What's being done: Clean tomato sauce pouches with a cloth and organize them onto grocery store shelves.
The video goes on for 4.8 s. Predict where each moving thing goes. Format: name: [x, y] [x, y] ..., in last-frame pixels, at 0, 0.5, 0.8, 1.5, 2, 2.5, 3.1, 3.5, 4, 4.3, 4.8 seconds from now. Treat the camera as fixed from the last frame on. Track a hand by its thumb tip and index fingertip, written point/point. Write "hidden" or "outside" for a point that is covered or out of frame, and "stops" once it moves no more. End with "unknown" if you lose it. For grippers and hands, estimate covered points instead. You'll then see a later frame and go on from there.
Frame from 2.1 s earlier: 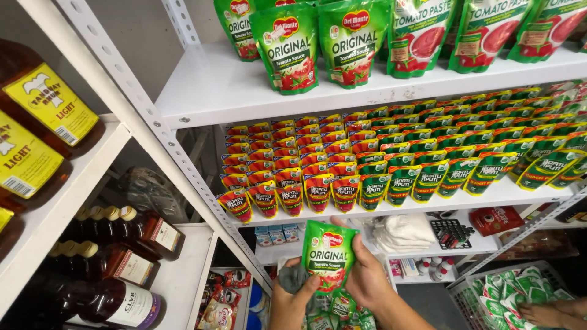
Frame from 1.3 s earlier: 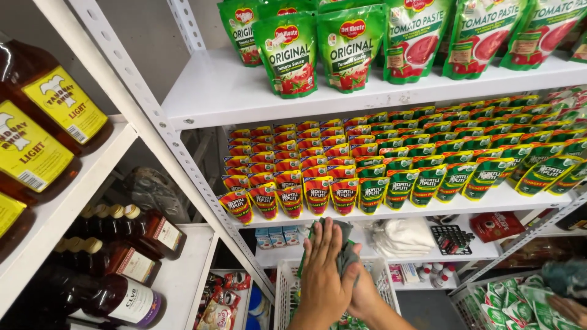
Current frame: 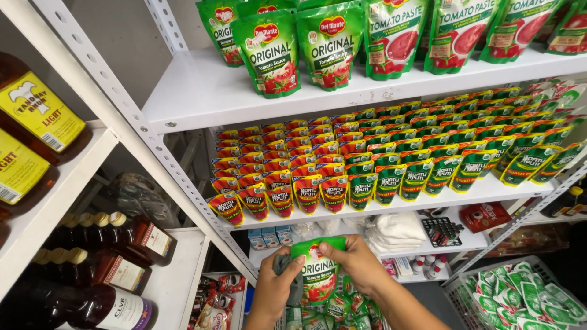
green Del Monte Original tomato sauce pouch: [317, 270] [317, 277] [312, 273] [293, 223] [220, 123] [182, 27] [210, 32] [210, 30] [208, 35] stops
dark grey cloth: [289, 278] [285, 264] [279, 260] [243, 213] [195, 81] outside [195, 1] [194, 2] [203, 43] [219, 74] [190, 91]
left hand: [300, 257]/[303, 261] [306, 251]/[304, 255] [297, 249]/[300, 258] [266, 208]/[262, 204] [210, 84]/[204, 87] outside outside/[200, 5] outside/[203, 1] [204, 26]/[184, 16] [226, 59]/[211, 52] [198, 77]/[180, 64]
right hand: [322, 247]/[318, 252] [315, 253]/[315, 250] [323, 246]/[315, 256] [311, 196]/[304, 210] [257, 94]/[246, 108] [229, 96]/[231, 86] [235, 99]/[232, 95] [235, 97]/[232, 95] [249, 115]/[246, 116] [250, 121]/[246, 123] [270, 154]/[265, 154]

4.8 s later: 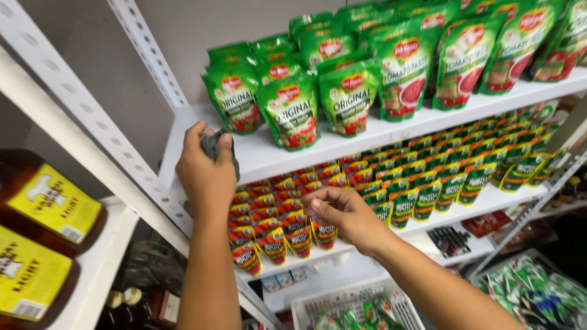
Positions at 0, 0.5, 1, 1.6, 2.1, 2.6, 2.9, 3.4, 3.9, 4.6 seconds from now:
green Del Monte Original tomato sauce pouch: hidden outside outside outside outside outside outside [374, 325] outside [375, 307]
dark grey cloth: [218, 151] outside outside hidden hidden hidden outside [379, 320] [344, 298] outside
left hand: [227, 135]/[204, 125] outside/[359, 325] outside outside outside outside outside outside/[371, 301] [351, 295]/[331, 279] [351, 320]/[350, 313]
right hand: [314, 203]/[304, 203] [377, 297]/[374, 297] outside outside outside outside outside [385, 310]/[355, 313] [380, 311]/[350, 297] [395, 276]/[366, 266]

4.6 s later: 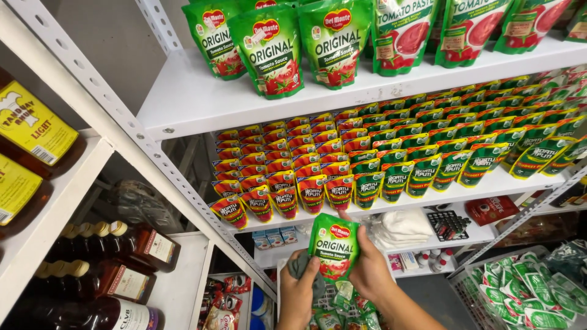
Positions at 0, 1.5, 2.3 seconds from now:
green Del Monte Original tomato sauce pouch: [333, 248] [363, 227] [331, 244]
dark grey cloth: [305, 270] [329, 257] [289, 253]
left hand: [315, 262]/[317, 256] [334, 261]/[334, 234] [305, 245]/[300, 225]
right hand: [363, 225]/[338, 214] [401, 214]/[348, 204] [335, 228]/[326, 229]

